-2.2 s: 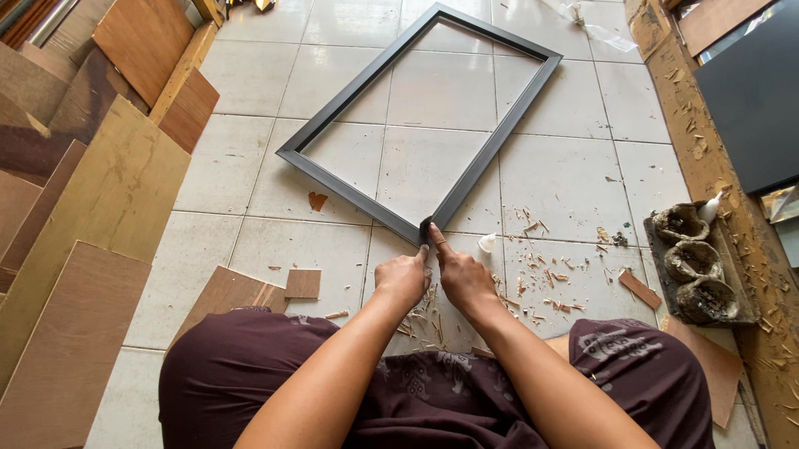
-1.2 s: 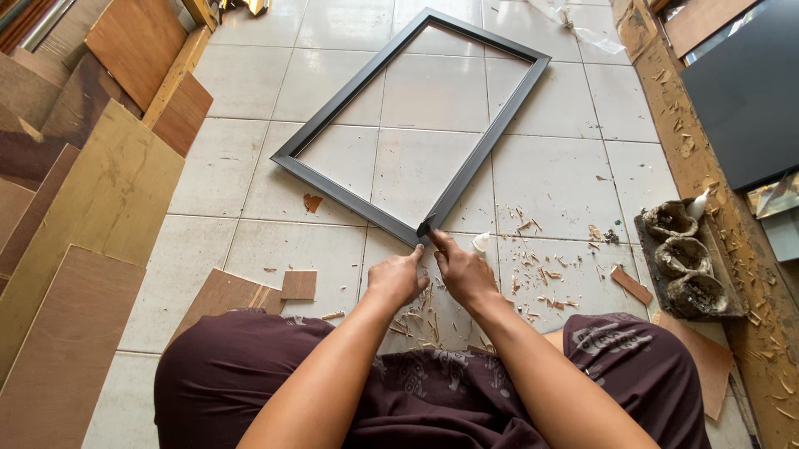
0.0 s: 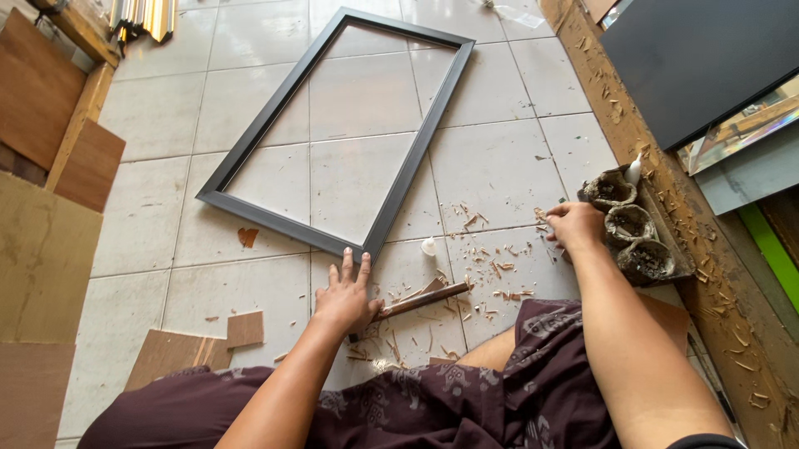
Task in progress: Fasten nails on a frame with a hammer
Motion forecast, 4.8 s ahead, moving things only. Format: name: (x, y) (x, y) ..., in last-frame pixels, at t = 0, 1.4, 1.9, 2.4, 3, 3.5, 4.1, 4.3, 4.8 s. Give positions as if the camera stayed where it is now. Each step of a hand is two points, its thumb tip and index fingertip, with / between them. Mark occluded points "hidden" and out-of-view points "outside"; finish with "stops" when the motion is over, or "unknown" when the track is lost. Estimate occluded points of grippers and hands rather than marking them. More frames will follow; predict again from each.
hammer with wooden handle: (412, 303) (412, 303) (412, 303) (412, 303) (412, 303) (412, 303) (412, 303) (408, 308) (398, 259)
small metal nail: hidden (339, 246) (358, 241) (363, 246) (360, 249) stops
left hand: (380, 304)/(365, 258) (377, 305)/(363, 263) (378, 303)/(362, 258) (378, 300)/(364, 264) (376, 299)/(363, 266) (375, 298)/(364, 266) (373, 296)/(362, 265) (363, 289)/(344, 267) (375, 294)/(362, 268)
right hand: (553, 222)/(547, 217) (339, 246)/(335, 242) (358, 240)/(354, 234) (366, 246)/(361, 241) (360, 253)/(356, 247) (361, 252)/(357, 247) (375, 271)/(372, 261) (387, 325)/(379, 309) (390, 267)/(375, 239)

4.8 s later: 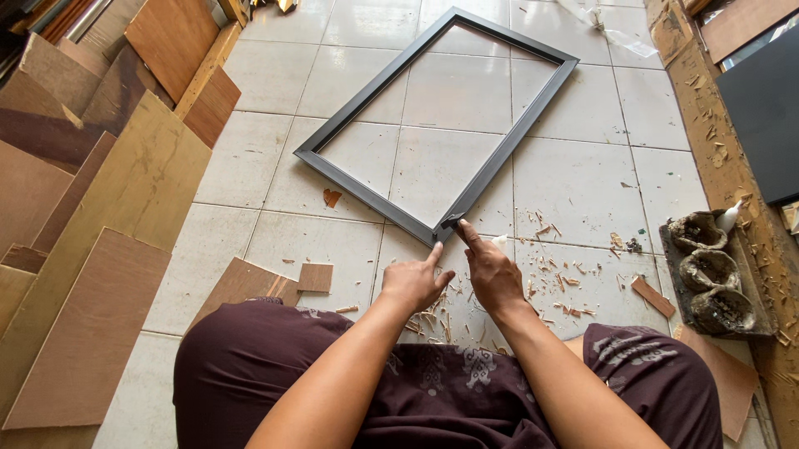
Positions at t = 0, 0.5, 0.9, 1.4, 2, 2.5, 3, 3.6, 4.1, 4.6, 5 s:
dark grey picture frame: (442, 120) (442, 120) (442, 120) (442, 120) (442, 120) (442, 120) (442, 120) (442, 120) (442, 120) (432, 116) (426, 108)
hammer with wooden handle: (472, 247) (463, 255) (461, 248) (462, 253) (462, 247) (463, 251) (463, 253) (460, 250) (469, 253) (466, 317) (466, 317)
left hand: (449, 271)/(439, 246) (446, 274)/(438, 249) (447, 274)/(439, 249) (447, 273)/(439, 249) (447, 275)/(440, 250) (446, 272)/(440, 249) (446, 273)/(440, 249) (445, 274)/(439, 251) (443, 280)/(440, 249) (415, 221)/(393, 231) (421, 205)/(417, 207)
right hand: (471, 249)/(463, 220) (457, 252)/(446, 228) (458, 245)/(448, 218) (457, 254)/(445, 228) (456, 250)/(444, 218) (460, 249)/(448, 224) (461, 253)/(446, 227) (460, 249)/(444, 223) (455, 255)/(466, 265) (435, 261)/(438, 284) (450, 172)/(445, 170)

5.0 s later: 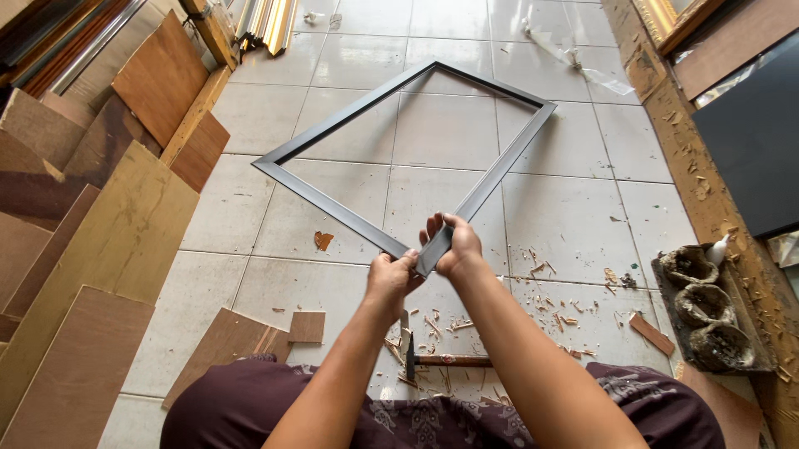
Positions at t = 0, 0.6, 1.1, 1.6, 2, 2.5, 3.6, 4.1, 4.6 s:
dark grey picture frame: (416, 152) (450, 180) (367, 171) (382, 160) stops
left hand: (415, 251)/(411, 251) (260, 233)/(289, 240) (353, 213)/(363, 210) (408, 260)/(384, 249) (425, 284)/(408, 247) (450, 317)/(440, 266) stops
right hand: (442, 215)/(437, 213) (576, 207)/(570, 209) (528, 249)/(501, 263) (441, 281)/(444, 274) (488, 295)/(485, 301) (617, 258)/(621, 257) (617, 276)/(620, 275) (613, 274)/(621, 277) (625, 267)/(629, 282)

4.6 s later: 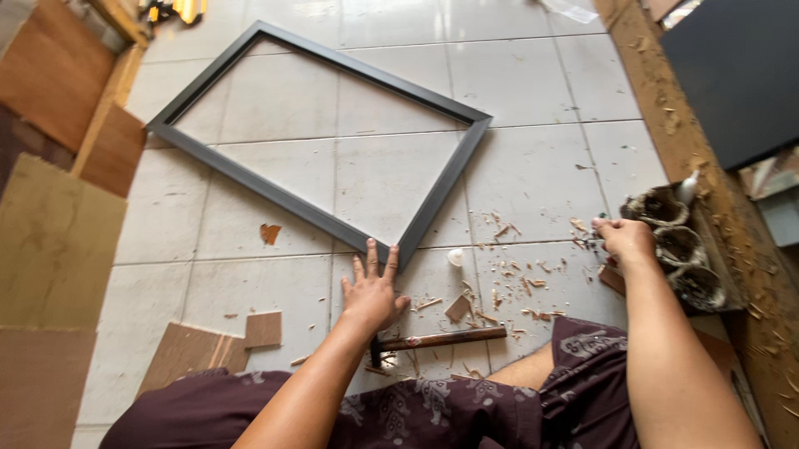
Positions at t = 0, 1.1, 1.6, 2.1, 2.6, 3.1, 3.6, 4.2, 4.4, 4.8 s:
small metal nail: hidden hidden (505, 244) (393, 250) (388, 250) stops
left hand: (409, 300)/(393, 245) (408, 302)/(395, 251) (385, 321)/(380, 287) (397, 329)/(396, 277) (396, 328)/(390, 276) (396, 331)/(389, 277) stops
right hand: (593, 219)/(598, 233) (590, 255)/(598, 247) (507, 224)/(515, 214) (394, 249)/(387, 239) (394, 256)/(387, 238) (395, 257)/(390, 231) (390, 253)/(389, 249) (386, 249)/(388, 240) (392, 252)/(387, 244) (391, 254)/(378, 240)

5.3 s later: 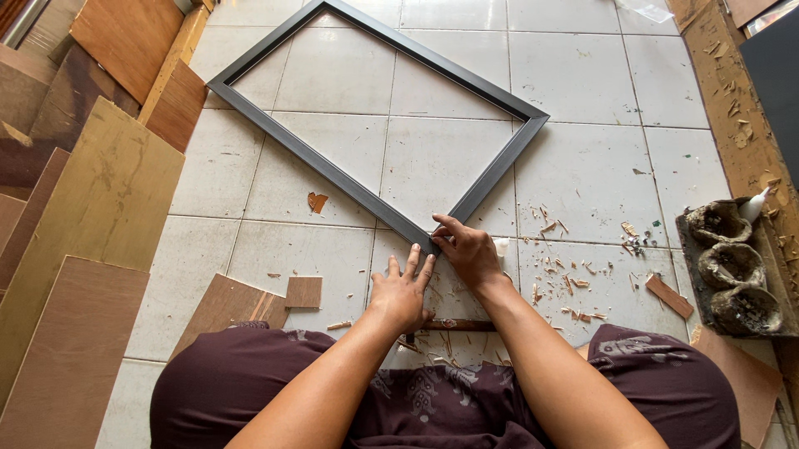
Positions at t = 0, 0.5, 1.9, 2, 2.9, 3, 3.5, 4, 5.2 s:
hammer with wooden handle: (464, 324) (464, 324) (462, 265) (462, 254) (459, 251) (462, 252) (464, 262) (466, 261) (470, 317)
right hand: (437, 237)/(433, 216) (437, 238)/(436, 214) (448, 267)/(444, 236) (455, 263)/(452, 230) (448, 262)/(441, 229) (450, 259)/(446, 220) (451, 269)/(445, 238) (449, 270)/(445, 241) (649, 253)/(650, 249)

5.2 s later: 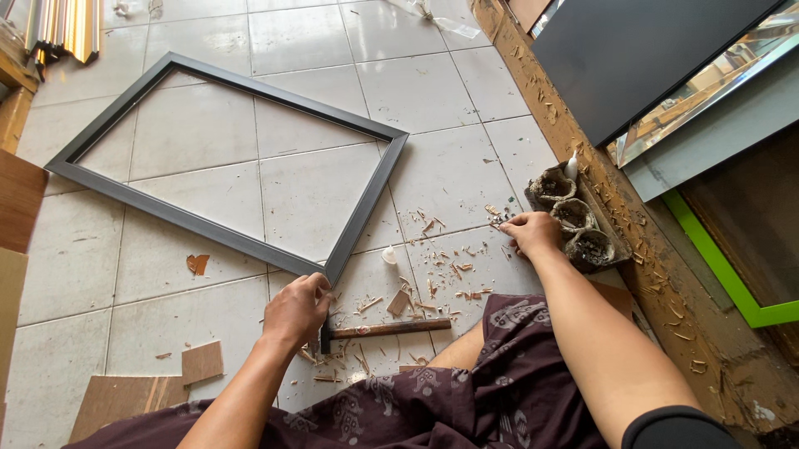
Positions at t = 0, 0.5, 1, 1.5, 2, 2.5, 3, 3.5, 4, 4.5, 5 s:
small metal nail: hidden hidden (396, 215) (316, 259) (320, 268) (332, 270) (345, 276) (330, 263) (319, 256) (313, 264) (310, 266)
left hand: (327, 299)/(327, 293) (328, 302)/(327, 294) (334, 310)/(328, 279) (335, 325)/(326, 283) (339, 328)/(325, 284) (338, 330)/(324, 285) stops
right hand: (506, 225)/(507, 222) (496, 221)/(501, 217) (395, 219)/(395, 207) (321, 260)/(315, 251) (326, 269)/(321, 264) (338, 271)/(330, 266) (347, 281)/(346, 271) (329, 265)/(332, 261) (321, 255)/(320, 253) (323, 264)/(312, 263) (322, 269)/(310, 267)

